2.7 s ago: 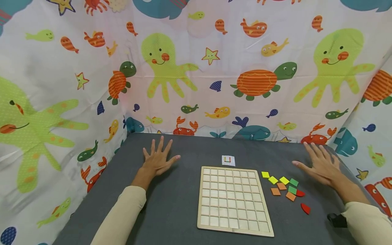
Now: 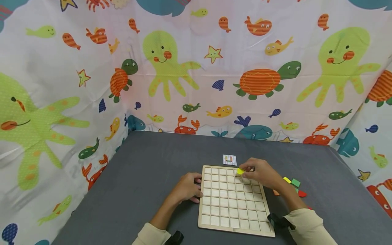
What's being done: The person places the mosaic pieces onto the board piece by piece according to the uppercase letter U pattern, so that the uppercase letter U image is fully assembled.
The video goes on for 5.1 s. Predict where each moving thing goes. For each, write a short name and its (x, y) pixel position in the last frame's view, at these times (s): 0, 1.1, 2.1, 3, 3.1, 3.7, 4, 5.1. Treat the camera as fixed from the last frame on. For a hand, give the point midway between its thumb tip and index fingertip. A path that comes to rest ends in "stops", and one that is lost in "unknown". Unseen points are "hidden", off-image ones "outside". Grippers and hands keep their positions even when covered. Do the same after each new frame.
yellow square tile: (240, 171) (218, 176) stops
right hand: (241, 171) (219, 174) (217, 176) (227, 173) (230, 172) (253, 172) (262, 173) (274, 180)

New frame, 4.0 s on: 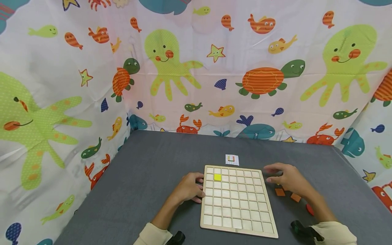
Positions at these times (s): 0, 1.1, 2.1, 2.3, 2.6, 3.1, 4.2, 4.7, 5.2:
yellow square tile: hidden (277, 180) (260, 178) (254, 177) (244, 177) (228, 180) (218, 183) stops
right hand: (265, 173) (277, 180) (259, 178) (254, 177) (244, 177) (229, 179) (219, 182) (221, 182) (233, 176)

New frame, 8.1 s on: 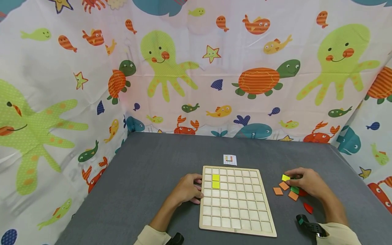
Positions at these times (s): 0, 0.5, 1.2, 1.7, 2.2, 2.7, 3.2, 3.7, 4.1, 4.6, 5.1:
yellow square tile: (286, 178) (279, 174) (259, 173) (246, 174) (233, 179) (224, 183) (217, 189) (217, 192) stops
right hand: (285, 177) (278, 175) (258, 172) (245, 174) (234, 179) (224, 182) (218, 189) (217, 192) (218, 192) (216, 193) (223, 186)

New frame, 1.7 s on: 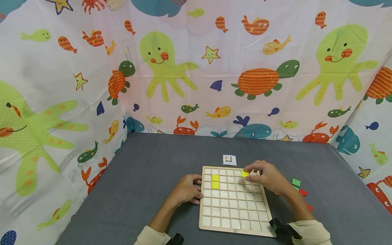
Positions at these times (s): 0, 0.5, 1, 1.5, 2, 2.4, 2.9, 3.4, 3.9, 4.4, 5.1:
yellow square tile: (245, 174) (233, 179) (224, 183) (217, 189) (216, 192) stops
right hand: (245, 174) (233, 179) (224, 182) (217, 189) (217, 192) (217, 193) (216, 193) (222, 187) (241, 181) (265, 183) (292, 192)

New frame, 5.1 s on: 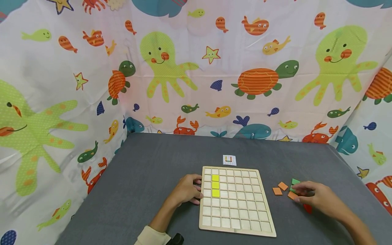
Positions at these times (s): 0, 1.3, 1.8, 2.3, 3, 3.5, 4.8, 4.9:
red quarter-circle tile: (307, 208) (309, 208) (302, 204) (278, 194) (250, 192) (234, 193) (216, 201) (216, 201)
right hand: (291, 192) (305, 205) (298, 201) (276, 194) (249, 191) (234, 192) (216, 202) (217, 202)

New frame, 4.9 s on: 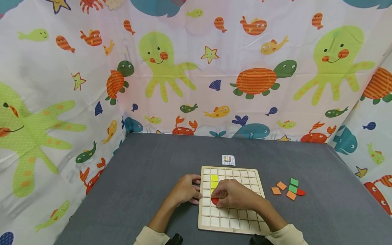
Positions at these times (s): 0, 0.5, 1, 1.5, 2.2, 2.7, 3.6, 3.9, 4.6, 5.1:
green square tile: (294, 182) (294, 182) (294, 182) (294, 182) (294, 182) (294, 182) (295, 181) (294, 180) (279, 176) (263, 175)
right hand: (215, 201) (217, 199) (233, 187) (255, 175) (279, 171) (291, 174) (295, 179) (294, 180) (279, 176) (263, 174)

